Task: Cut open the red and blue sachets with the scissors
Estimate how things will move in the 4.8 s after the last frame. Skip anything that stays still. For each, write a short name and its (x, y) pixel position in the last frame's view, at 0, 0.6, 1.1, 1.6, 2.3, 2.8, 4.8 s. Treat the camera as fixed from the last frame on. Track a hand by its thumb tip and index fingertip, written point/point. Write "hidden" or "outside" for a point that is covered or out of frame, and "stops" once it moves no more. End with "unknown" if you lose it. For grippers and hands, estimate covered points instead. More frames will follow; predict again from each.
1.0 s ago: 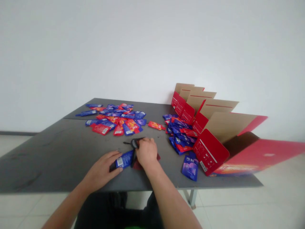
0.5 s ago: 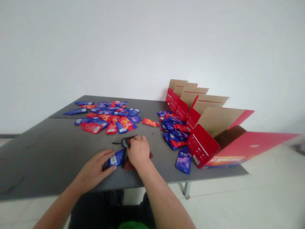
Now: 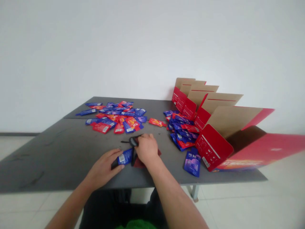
dark red and gray cloth: (136, 149) (119, 159) (150, 162) (150, 163) (150, 159) (148, 157) (155, 160)
blue sachet: (125, 157) (128, 155) (130, 153) (132, 154) (143, 132) (180, 116) hidden
left hand: (121, 164)/(123, 152) (119, 164)/(123, 156) (122, 163)/(123, 152) (120, 158)/(128, 153) (137, 131)/(138, 131) (180, 118)/(177, 120) unknown
right hand: (137, 144)/(138, 144) (124, 152)/(126, 151) (155, 156)/(154, 152) (154, 159)/(154, 155) (151, 163)/(152, 157) (148, 162)/(150, 158) (155, 164)/(154, 154)

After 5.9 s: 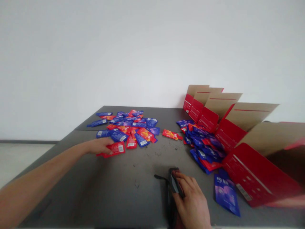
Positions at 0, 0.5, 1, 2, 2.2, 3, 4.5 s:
dark red and gray cloth: (174, 193) (150, 179) (156, 173) (152, 184) (167, 175) (151, 193) (161, 180)
red sachet: (113, 149) (125, 164) (141, 184) (147, 194) (152, 187) (140, 194) (147, 188)
right hand: (178, 190)/(172, 179) (155, 176)/(153, 171) (161, 167)/(158, 161) (156, 180)/(154, 174) (168, 172)/(167, 166) (156, 186)/(154, 181) (162, 176)/(161, 172)

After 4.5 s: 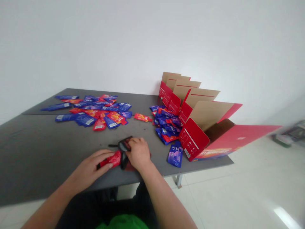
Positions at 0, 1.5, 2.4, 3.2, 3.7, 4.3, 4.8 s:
dark red and gray cloth: (125, 153) (136, 146) (139, 148) (120, 147) (136, 136) (124, 158) (131, 156)
red sachet: (111, 160) (118, 156) (123, 151) (123, 147) (123, 145) (114, 159) (123, 155)
left hand: (112, 165)/(115, 156) (111, 164)/(116, 155) (118, 160)/(123, 155) (116, 149)/(116, 149) (116, 149)/(114, 153) (112, 157)/(113, 160) (112, 163)/(115, 160)
right hand: (126, 150)/(126, 147) (136, 144)/(135, 142) (143, 142)/(143, 140) (124, 146)/(123, 143) (135, 134)/(136, 131) (128, 150)/(130, 149) (129, 151)/(130, 147)

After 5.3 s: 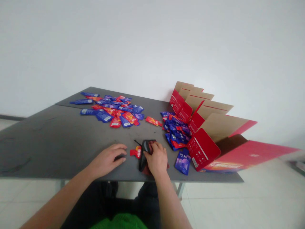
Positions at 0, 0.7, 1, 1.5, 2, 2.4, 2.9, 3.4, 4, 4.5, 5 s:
dark red and gray cloth: (145, 155) (124, 158) (146, 156) (145, 153) (143, 153) (146, 152) (145, 153) (148, 153) (134, 151) (138, 151) (152, 162)
red sachet: (137, 152) (133, 155) (132, 156) (131, 157) (130, 157) (133, 156) (132, 156) (134, 156) (126, 156) (128, 155) (136, 156)
right hand: (147, 151)/(149, 146) (130, 154)/(131, 149) (147, 150)/(146, 146) (147, 148)/(146, 145) (145, 149)/(145, 145) (148, 148)/(147, 144) (147, 147)/(147, 144) (150, 148)/(150, 145) (140, 148)/(140, 144) (142, 147)/(143, 143) (158, 158)/(157, 154)

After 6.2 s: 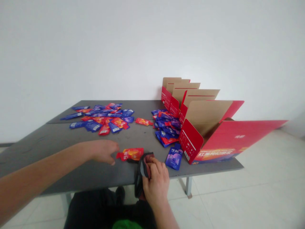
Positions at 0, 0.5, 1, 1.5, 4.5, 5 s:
dark red and gray cloth: (142, 174) (142, 174) (142, 172) (143, 165) hidden hidden
red sachet: (132, 154) (135, 144) (138, 136) (174, 120) hidden hidden
right hand: (149, 173)/(146, 168) (148, 173)/(145, 169) (146, 177)/(145, 169) (146, 165)/(145, 166) unknown

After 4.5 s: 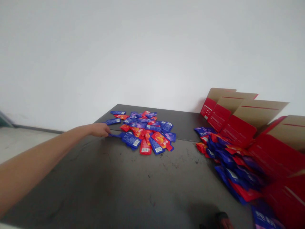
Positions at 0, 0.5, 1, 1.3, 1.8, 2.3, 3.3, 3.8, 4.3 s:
dark red and gray cloth: hidden hidden outside outside (195, 199) (192, 201) (165, 198) (162, 202) (163, 203)
blue sachet: (116, 135) (112, 132) (81, 162) (124, 207) (172, 211) (174, 209) (161, 206) (160, 207) (159, 208)
left hand: (107, 136)/(109, 138) (106, 136)/(110, 136) (75, 156)/(82, 155) (114, 194)/(117, 189) (165, 200)/(161, 190) (163, 203)/(163, 190) (161, 203)/(162, 192) (161, 203)/(159, 201) (161, 204)/(159, 202)

